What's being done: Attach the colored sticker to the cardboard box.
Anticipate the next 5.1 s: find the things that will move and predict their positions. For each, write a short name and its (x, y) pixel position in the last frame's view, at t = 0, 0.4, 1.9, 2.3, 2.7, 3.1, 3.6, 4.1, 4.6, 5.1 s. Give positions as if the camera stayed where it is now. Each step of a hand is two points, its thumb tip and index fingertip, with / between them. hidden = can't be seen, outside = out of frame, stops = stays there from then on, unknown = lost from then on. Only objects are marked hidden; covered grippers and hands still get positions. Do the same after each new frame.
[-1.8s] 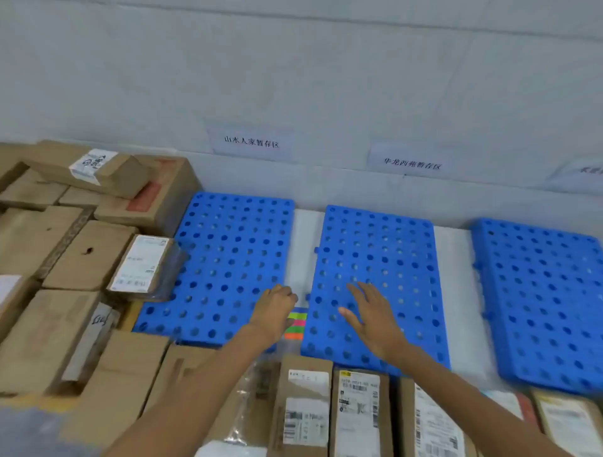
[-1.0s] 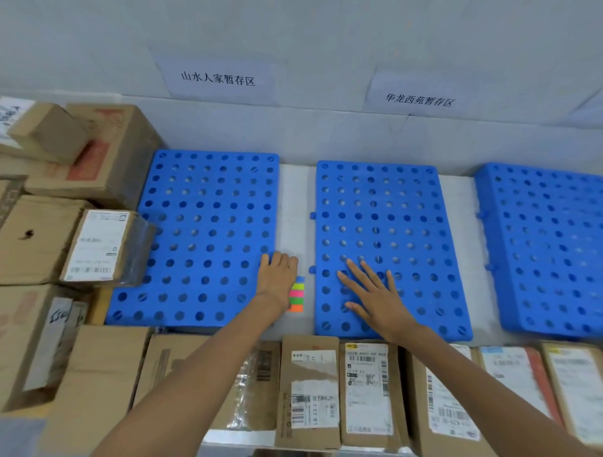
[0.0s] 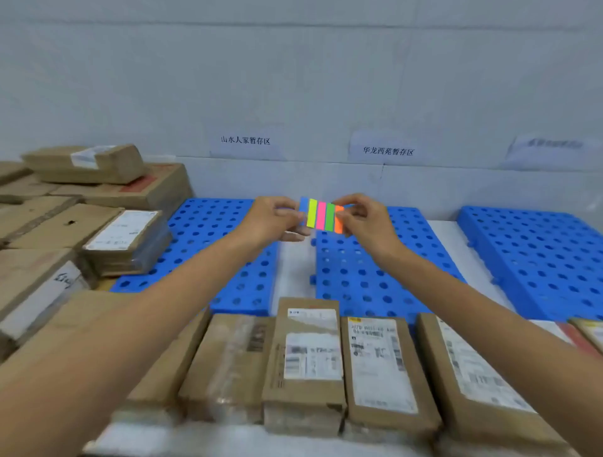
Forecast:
pad of multicolored sticky tabs: (321, 216) (314, 331) (146, 287) (73, 297) (5, 296) (18, 305) (62, 315) (104, 320) (131, 324) (142, 318)
blue sticker strip: hidden hidden hidden hidden (44, 366) (55, 349) hidden hidden hidden hidden
left hand: (304, 218)/(304, 215) (272, 324)/(277, 301) (133, 281)/(156, 284) (63, 290)/(83, 292) outside outside/(4, 317) (36, 305)/(62, 306) (83, 299)/(100, 305) (113, 299)/(133, 305) (122, 297)/(142, 303)
right hand: (342, 217)/(335, 211) (309, 317)/(313, 255) (131, 295)/(131, 291) (80, 323)/(87, 319) (67, 340)/(69, 347) (33, 368)/(76, 338) (91, 287)/(89, 267) (120, 310)/(115, 294) (129, 304)/(133, 306) (145, 301)/(143, 301)

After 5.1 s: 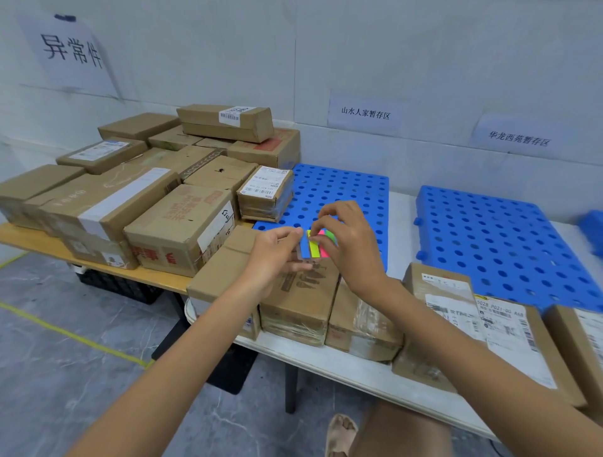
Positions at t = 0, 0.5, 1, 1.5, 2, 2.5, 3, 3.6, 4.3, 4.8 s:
pad of multicolored sticky tabs: (319, 245) (303, 236) (288, 240) (299, 246) (349, 251) (351, 257) (351, 251) (351, 253) (351, 254) (364, 231)
left hand: (301, 227)/(311, 235) (295, 223)/(293, 230) (275, 228)/(274, 234) (290, 230)/(290, 239) (340, 237)/(343, 244) (342, 239)/(345, 245) (338, 236)/(342, 241) (338, 236)/(342, 243) (339, 237)/(344, 242) (365, 228)/(372, 232)
right hand: (316, 234)/(318, 233) (307, 251)/(312, 248) (303, 277)/(305, 266) (342, 241)/(336, 236) (353, 248)/(351, 232) (352, 248)/(355, 247) (349, 261)/(358, 224) (353, 274)/(355, 235) (356, 257)/(358, 239) (370, 236)/(370, 215)

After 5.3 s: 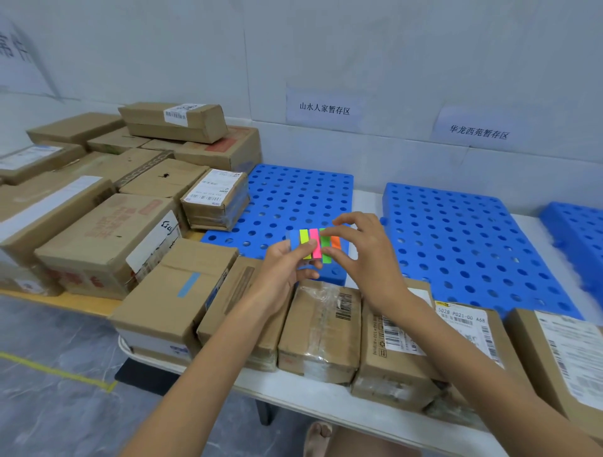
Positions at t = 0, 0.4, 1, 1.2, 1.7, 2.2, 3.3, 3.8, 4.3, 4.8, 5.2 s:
pad of multicolored sticky tabs: (315, 244) (314, 245) (313, 250) (310, 251) (303, 250) (290, 244) (305, 254) (397, 289) (411, 301) (407, 303) (402, 294)
green sticker strip: hidden hidden hidden hidden hidden (328, 294) (328, 321) stops
left hand: (316, 240)/(323, 244) (318, 242)/(322, 239) (315, 237)/(318, 234) (315, 236)/(318, 234) (310, 236)/(305, 233) (292, 232)/(285, 230) (314, 243)/(306, 239) (411, 277)/(402, 268) (388, 246)/(418, 276) (390, 279)/(414, 290) (384, 279)/(388, 269)
right hand: (323, 246)/(324, 233) (322, 240)/(320, 239) (321, 242)/(323, 241) (319, 244)/(321, 241) (313, 248)/(315, 247) (328, 280)/(328, 281) (356, 261)/(354, 263) (426, 280)/(422, 270) (394, 293)/(382, 272) (387, 290)/(390, 290) (385, 297)/(389, 297)

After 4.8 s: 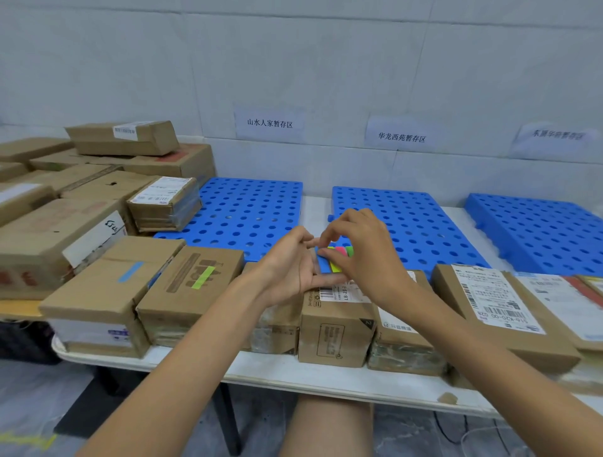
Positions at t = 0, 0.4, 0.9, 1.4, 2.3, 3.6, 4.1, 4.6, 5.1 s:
pad of multicolored sticky tabs: (335, 258) (333, 253) (318, 238) (318, 224) (356, 239) (394, 214) (403, 229) (383, 224) (394, 227)
blue sticker strip: hidden hidden (323, 256) (344, 292) (347, 297) stops
yellow sticker strip: hidden hidden hidden hidden hidden hidden hidden (421, 270) (409, 302)
left hand: (320, 238)/(341, 246) (317, 243)/(323, 238) (296, 230)/(296, 223) (296, 224)/(293, 213) (346, 224)/(341, 221) (383, 198)/(380, 210) (394, 211)/(387, 223) (369, 210)/(361, 222) (380, 212)/(370, 223)
right hand: (318, 248)/(320, 246) (316, 255)/(318, 252) (328, 254)/(333, 254) (335, 282)/(340, 279) (354, 238)/(351, 217) (393, 203)/(393, 201) (395, 224)/(396, 223) (416, 254)/(421, 254) (398, 304)/(401, 290)

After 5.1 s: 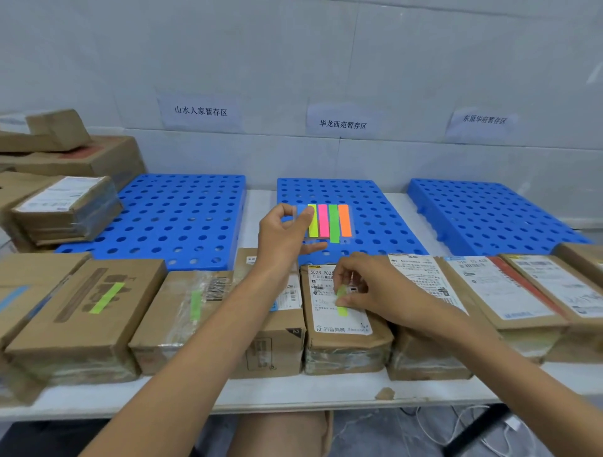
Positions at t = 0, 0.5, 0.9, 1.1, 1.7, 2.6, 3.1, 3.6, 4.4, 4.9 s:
pad of multicolored sticky tabs: (324, 221) (336, 229) (336, 227) (335, 226) (336, 230) (337, 232) (337, 233) (330, 239) (397, 239) (397, 245)
left hand: (309, 206)/(299, 220) (323, 211)/(312, 224) (325, 210)/(315, 224) (324, 210)/(314, 222) (326, 214)/(313, 224) (327, 214)/(314, 224) (329, 226)/(325, 220) (337, 219)/(335, 226) (396, 224)/(395, 227) (396, 229)/(395, 233)
right hand: (333, 303)/(336, 287) (358, 221)/(359, 203) (340, 236)/(345, 213) (339, 236)/(346, 211) (339, 239)/(350, 220) (343, 229)/(344, 213) (343, 224)/(352, 222) (333, 234)/(338, 229) (440, 277)/(444, 280) (416, 290)/(421, 270)

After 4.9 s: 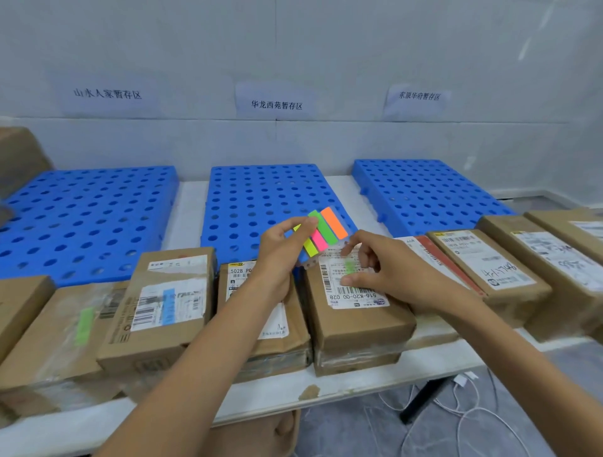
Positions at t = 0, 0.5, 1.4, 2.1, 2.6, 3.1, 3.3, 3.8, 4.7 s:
pad of multicolored sticky tabs: (318, 235) (321, 240) (344, 234) (352, 239) (391, 203) (397, 205) (394, 203) (421, 222) (422, 226)
blue sticker strip: hidden hidden hidden hidden (413, 214) (423, 259) stops
left hand: (316, 218)/(315, 221) (328, 222)/(326, 225) (318, 220)/(335, 220) (332, 218)/(348, 226) (367, 198)/(376, 198) (370, 199)/(379, 196) (369, 198)/(376, 194) (402, 206)/(415, 206) (399, 211)/(412, 209)
right hand: (337, 280)/(344, 259) (328, 221)/(331, 221) (331, 223)/(327, 214) (338, 216)/(341, 219) (411, 217)/(416, 218) (409, 260)/(416, 253) (412, 251)/(420, 247) (419, 216)/(414, 201) (417, 219)/(425, 218)

